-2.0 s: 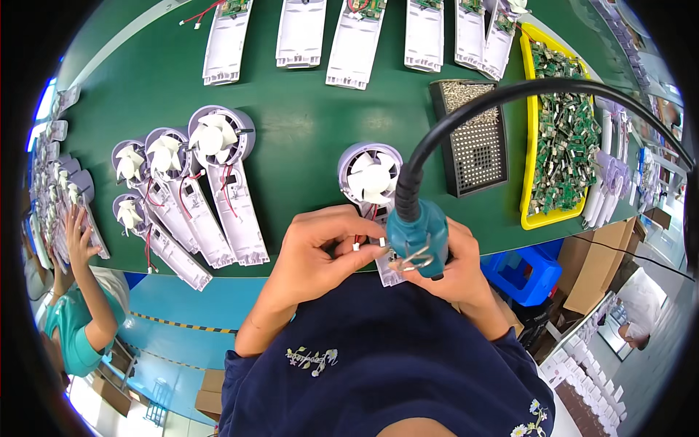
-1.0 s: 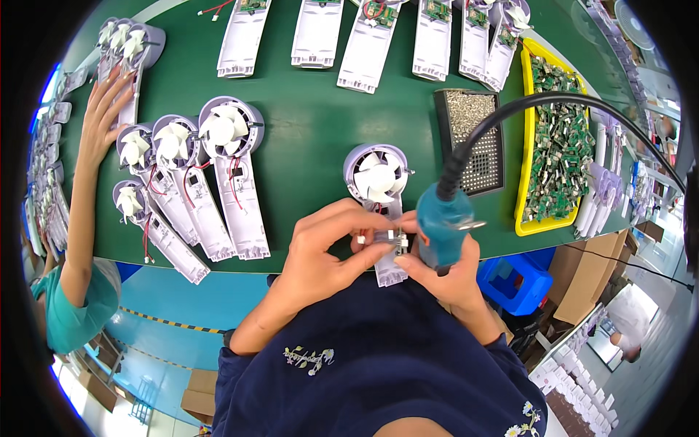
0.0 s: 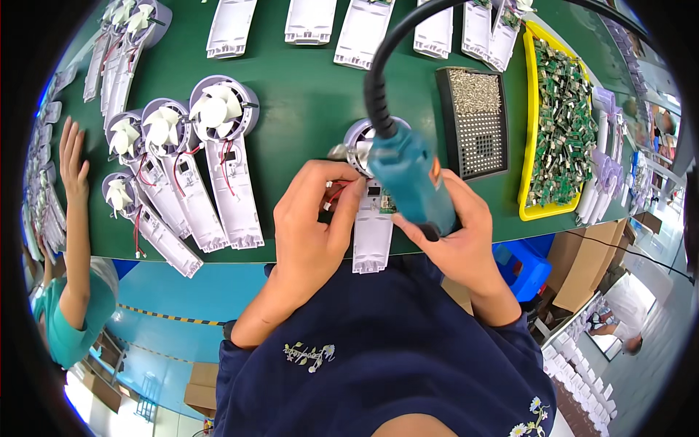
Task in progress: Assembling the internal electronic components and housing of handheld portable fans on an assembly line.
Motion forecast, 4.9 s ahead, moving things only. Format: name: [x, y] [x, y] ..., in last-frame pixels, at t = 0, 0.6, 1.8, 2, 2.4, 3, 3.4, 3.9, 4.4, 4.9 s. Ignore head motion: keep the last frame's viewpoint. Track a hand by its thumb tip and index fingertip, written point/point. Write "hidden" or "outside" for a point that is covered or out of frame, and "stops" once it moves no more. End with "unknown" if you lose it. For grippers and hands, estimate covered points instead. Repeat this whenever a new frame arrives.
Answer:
teal electric screwdriver: [411, 180] [461, 156] [424, 152] [427, 150] [425, 150] [422, 147] [420, 147] [608, 229] [591, 216] [591, 222]
lilac handheld fan with open handle: [375, 197] [377, 191] [376, 190] [376, 190] [377, 190] [378, 188] [371, 187] [409, 165] [413, 164] [415, 164]
small green circuit board: [388, 202] [382, 202] [378, 199] [378, 199] [377, 199] [379, 196] [372, 192] [409, 170] [413, 170] [417, 170]
left hand: [353, 188]/[350, 178] [360, 185]/[355, 175] [358, 193]/[356, 180] [358, 194]/[356, 181] [358, 194]/[356, 181] [358, 195]/[361, 178] [367, 209]/[365, 180] [400, 185]/[401, 159] [405, 185]/[407, 157] [410, 184]/[410, 158]
right hand: [407, 223]/[412, 181] [405, 202]/[421, 179] [383, 201]/[399, 180] [383, 199]/[399, 181] [383, 200]/[396, 180] [386, 198]/[393, 182] [391, 197]/[402, 182] [607, 304]/[627, 201] [598, 291]/[609, 183] [588, 297]/[606, 186]

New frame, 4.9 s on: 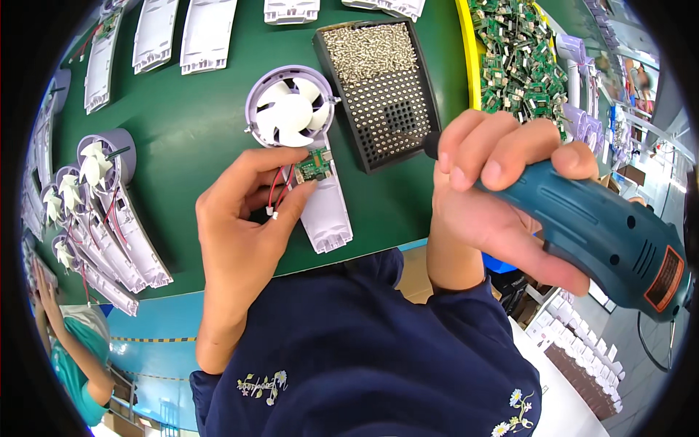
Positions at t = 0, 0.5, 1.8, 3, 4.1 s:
teal electric screwdriver: [568, 213] [446, 344] [417, 137] [396, 151] [504, 115]
lilac handheld fan with open handle: [309, 160] [317, 155] [335, 171] [317, 184] [318, 175]
small green circuit board: [312, 166] [320, 162] [337, 182] [319, 192] [322, 181]
left hand: [308, 184]/[300, 154] [314, 182]/[307, 149] [325, 205]/[317, 166] [314, 209]/[304, 177] [318, 200]/[312, 169]
right hand: [567, 313]/[593, 158] [484, 431]/[539, 343] [362, 193]/[373, 154] [340, 208]/[350, 187] [473, 131]/[524, 113]

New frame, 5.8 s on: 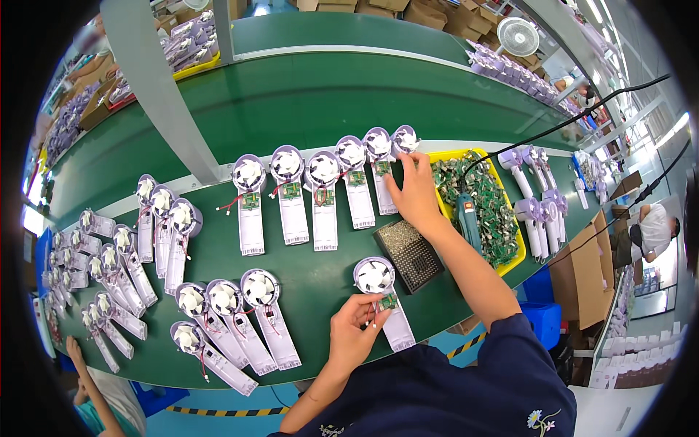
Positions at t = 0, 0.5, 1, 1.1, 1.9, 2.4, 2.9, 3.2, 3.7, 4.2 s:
lilac handheld fan with open handle: [386, 302] [385, 302] [385, 300] [385, 301] [385, 301] [387, 300] [388, 300] [388, 303] [392, 305] [318, 95]
small green circuit board: [388, 302] [388, 302] [387, 300] [388, 301] [389, 303] [390, 302] [389, 302] [387, 301] [377, 295] [304, 102]
lilac handheld fan with circuit board: [382, 170] [382, 170] [382, 170] [382, 170] [382, 170] [382, 170] [384, 166] [381, 162] [379, 152] [369, 69]
lilac handheld fan with circuit board: [407, 156] [409, 156] [409, 158] [411, 161] [411, 162] [409, 158] [408, 156] [405, 155] [401, 144] [391, 70]
left hand: [387, 313]/[381, 297] [388, 312]/[380, 298] [388, 312]/[381, 297] [388, 312]/[381, 297] [389, 313]/[382, 298] [389, 313]/[382, 298] [389, 313]/[381, 297] [387, 311]/[380, 297] [374, 307]/[366, 290] [302, 110]/[297, 97]
right hand: [388, 176]/[402, 153] [383, 179]/[406, 152] [391, 173]/[413, 149] [396, 171]/[418, 150] [408, 163]/[408, 157] [392, 171]/[403, 157] [381, 189]/[386, 158] [387, 185]/[382, 155] [383, 166]/[373, 148] [377, 95]/[366, 70]

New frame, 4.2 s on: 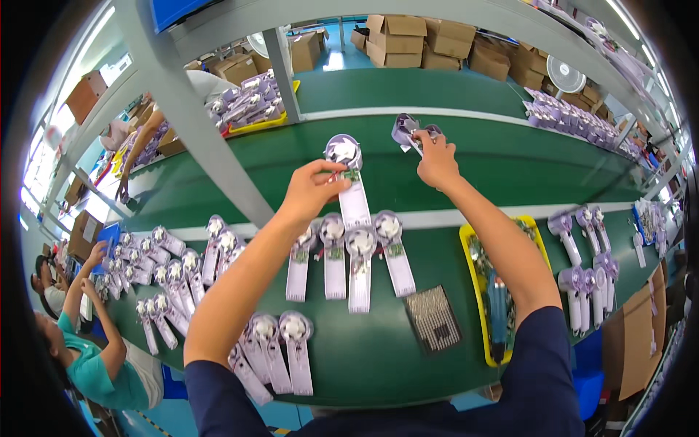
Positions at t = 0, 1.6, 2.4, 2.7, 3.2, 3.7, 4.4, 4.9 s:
lilac handheld fan with open handle: [349, 179] [361, 109] [362, 102] stops
lilac handheld fan with circuit board: [298, 260] [298, 260] [298, 260] [300, 251] [307, 246] [310, 241] [310, 239] [313, 236]
lilac handheld fan with circuit board: [334, 256] [334, 256] [334, 256] [334, 256] [337, 250] [340, 247] [339, 243] [338, 237]
lilac handheld fan with circuit board: [394, 253] [394, 253] [394, 253] [390, 250] [389, 247] [389, 244] stops
lilac handheld fan with circuit board: [414, 140] [380, 107] [379, 101] stops
lilac handheld fan with circuit board: [434, 140] [396, 106] stops
left hand: [347, 184]/[344, 171] [374, 133]/[365, 115] [324, 264]/[302, 233] [329, 267]/[317, 231] [333, 263]/[331, 234] [351, 262]/[332, 231] [351, 260]/[329, 230] [343, 250]/[331, 229]
right hand: [427, 162]/[415, 138] [385, 126]/[399, 113] [381, 255]/[396, 221] [371, 270]/[387, 235] [364, 272]/[380, 238] [379, 270]/[387, 238] [382, 275]/[380, 246] [382, 267]/[375, 245]

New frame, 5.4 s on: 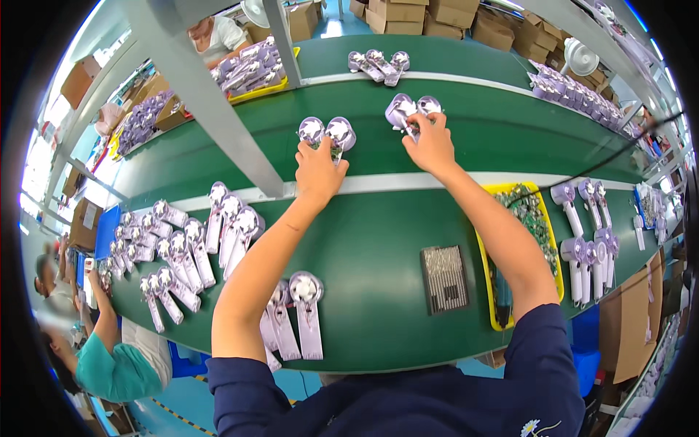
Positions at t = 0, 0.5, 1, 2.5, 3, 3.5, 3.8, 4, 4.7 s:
lilac handheld fan with circuit board: [312, 147] [318, 86] [326, 79] hidden hidden hidden hidden hidden hidden
lilac handheld fan with circuit board: [337, 150] [338, 82] [346, 78] hidden hidden hidden hidden hidden hidden
lilac handheld fan with circuit board: [410, 126] [429, 62] [419, 68] hidden hidden hidden hidden hidden hidden
lilac handheld fan with circuit board: [431, 122] [445, 64] [434, 68] hidden hidden hidden hidden hidden hidden
lilac handheld fan with open handle: [308, 314] [308, 314] [308, 314] [308, 314] [318, 318] [365, 329] [367, 320] stops
small green circuit board: hidden hidden hidden hidden hidden [528, 231] [432, 341] [393, 361] [390, 362]
left hand: [340, 164]/[328, 144] [344, 93]/[333, 79] [351, 84]/[339, 73] [289, 333]/[283, 307] [310, 316]/[314, 311] [355, 333]/[363, 323] [404, 361]/[408, 339] [390, 362]/[399, 346] [388, 371]/[397, 345]
right hand: [408, 140]/[411, 121] [426, 72]/[431, 63] [421, 81]/[429, 61] [346, 326]/[336, 293] [539, 263]/[543, 250] [524, 240]/[527, 229] [431, 349]/[434, 330] [397, 365]/[398, 345] [395, 367]/[396, 354]

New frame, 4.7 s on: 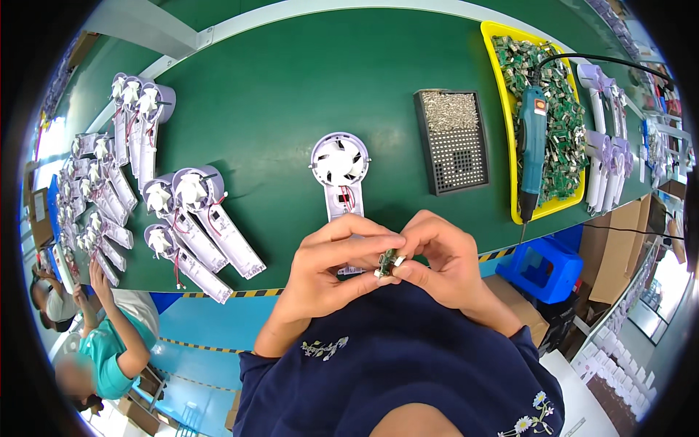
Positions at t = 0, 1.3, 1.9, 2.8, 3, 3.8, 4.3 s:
small green circuit board: [388, 263] [402, 263] [403, 197] [351, 208] [351, 206] [348, 201] [350, 200]
left hand: [384, 275]/[398, 237] [386, 272]/[385, 251] [345, 217]/[350, 188] [331, 203]/[335, 192] [333, 205]/[334, 193] [333, 200]/[332, 188] [335, 196]/[328, 184]
right hand: [396, 272]/[396, 249] [403, 277]/[389, 238] [403, 215]/[406, 179] [365, 219]/[359, 192] [365, 217]/[359, 190] [358, 199]/[380, 174] [359, 198]/[375, 172]

